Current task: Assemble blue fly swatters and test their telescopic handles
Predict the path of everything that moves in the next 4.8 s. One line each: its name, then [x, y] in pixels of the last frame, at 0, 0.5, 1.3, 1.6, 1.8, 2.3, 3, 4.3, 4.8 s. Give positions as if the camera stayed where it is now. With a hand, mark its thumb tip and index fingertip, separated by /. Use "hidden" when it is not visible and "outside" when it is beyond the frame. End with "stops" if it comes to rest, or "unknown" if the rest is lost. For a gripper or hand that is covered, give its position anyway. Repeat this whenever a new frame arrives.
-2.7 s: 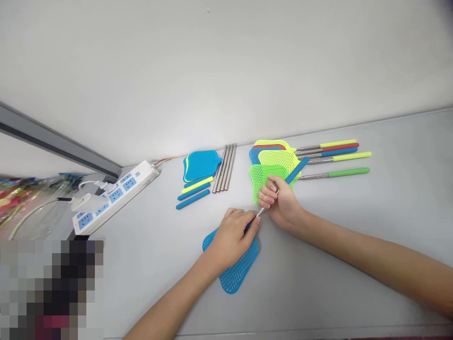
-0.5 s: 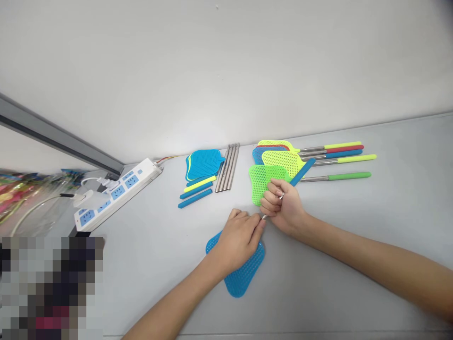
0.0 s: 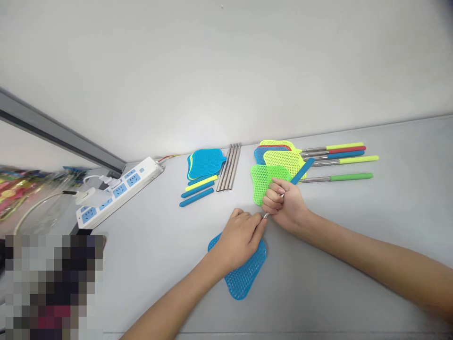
right hand: [272, 181]/[285, 194] [272, 181]/[285, 193] [272, 181]/[283, 193] [271, 180]/[283, 193] [271, 181]/[283, 193] [271, 181]/[282, 193] [270, 180]/[281, 193] [276, 176]/[283, 194] [282, 168]/[291, 184]

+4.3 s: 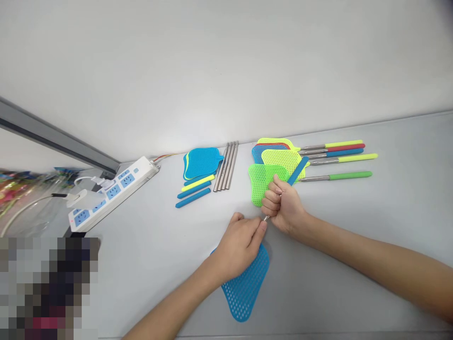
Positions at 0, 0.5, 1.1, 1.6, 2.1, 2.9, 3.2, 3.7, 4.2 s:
left hand: [266, 225]/[257, 243] [264, 224]/[254, 241] [262, 221]/[251, 238] [264, 223]/[268, 229] [273, 229]/[267, 247] [271, 228]/[265, 246] [271, 228]/[264, 248] [269, 228]/[263, 246] [270, 228]/[261, 246]
right hand: [274, 175]/[281, 194] [280, 168]/[289, 184] [284, 160]/[297, 174] [284, 161]/[296, 176] [268, 181]/[282, 198] [268, 179]/[284, 192] [271, 174]/[288, 187] [279, 165]/[295, 174] [278, 169]/[293, 175]

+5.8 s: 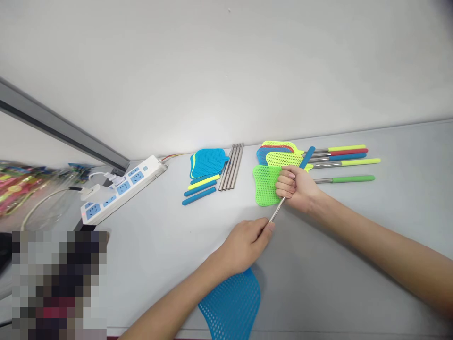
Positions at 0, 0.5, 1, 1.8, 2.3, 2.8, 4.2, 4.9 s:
blue fly swatter with telescopic handle: [272, 219] [272, 219] [272, 220] [272, 220] [271, 217] [272, 218] [250, 240] [251, 246]
left hand: [274, 224]/[264, 243] [274, 224]/[264, 241] [275, 225]/[263, 242] [275, 226]/[264, 241] [273, 221]/[265, 240] [271, 221]/[262, 240] [267, 220]/[274, 230] [268, 217]/[267, 234]
right hand: [281, 169]/[296, 178] [281, 170]/[296, 178] [281, 170]/[295, 178] [280, 169]/[294, 178] [282, 165]/[294, 178] [286, 162]/[298, 174] [278, 166]/[293, 177] [272, 182]/[281, 195]

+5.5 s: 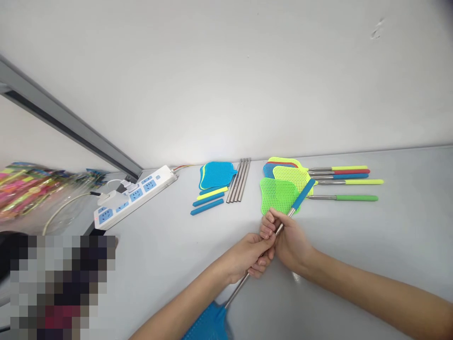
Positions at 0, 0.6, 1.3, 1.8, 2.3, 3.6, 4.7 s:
blue fly swatter with telescopic handle: [259, 258] [261, 259] [266, 259] [267, 261] [265, 259] [242, 223] [234, 226]
left hand: [275, 231]/[269, 256] [276, 237]/[275, 249] [279, 236]/[280, 249] [280, 237]/[279, 250] [279, 234]/[278, 249] [243, 204]/[245, 216] [230, 203]/[233, 225]
right hand: [272, 208]/[276, 222] [275, 200]/[280, 211] [276, 196]/[285, 203] [279, 192]/[285, 197] [282, 188]/[289, 193] [299, 202]/[298, 212] [312, 200]/[317, 212]

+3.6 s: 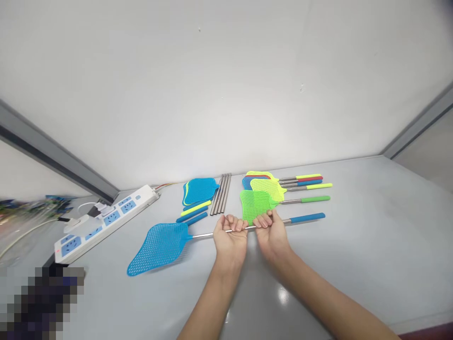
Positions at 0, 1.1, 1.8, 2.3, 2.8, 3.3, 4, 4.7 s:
blue fly swatter with telescopic handle: [226, 232] [219, 235] [218, 239] [227, 237] [221, 246] [224, 247] [234, 240] [234, 239]
left hand: [226, 215]/[228, 225] [214, 214]/[217, 233] [212, 218]/[216, 237] [217, 217]/[221, 235] [233, 220]/[237, 237] [234, 222]/[235, 241] [232, 219]/[233, 239] [227, 218]/[228, 238]
right hand: [274, 208]/[273, 217] [282, 204]/[286, 213] [286, 209]/[289, 215] [287, 210]/[292, 216] [280, 214]/[286, 219] [276, 217]/[283, 221] [289, 212]/[297, 218] [287, 211]/[294, 217]

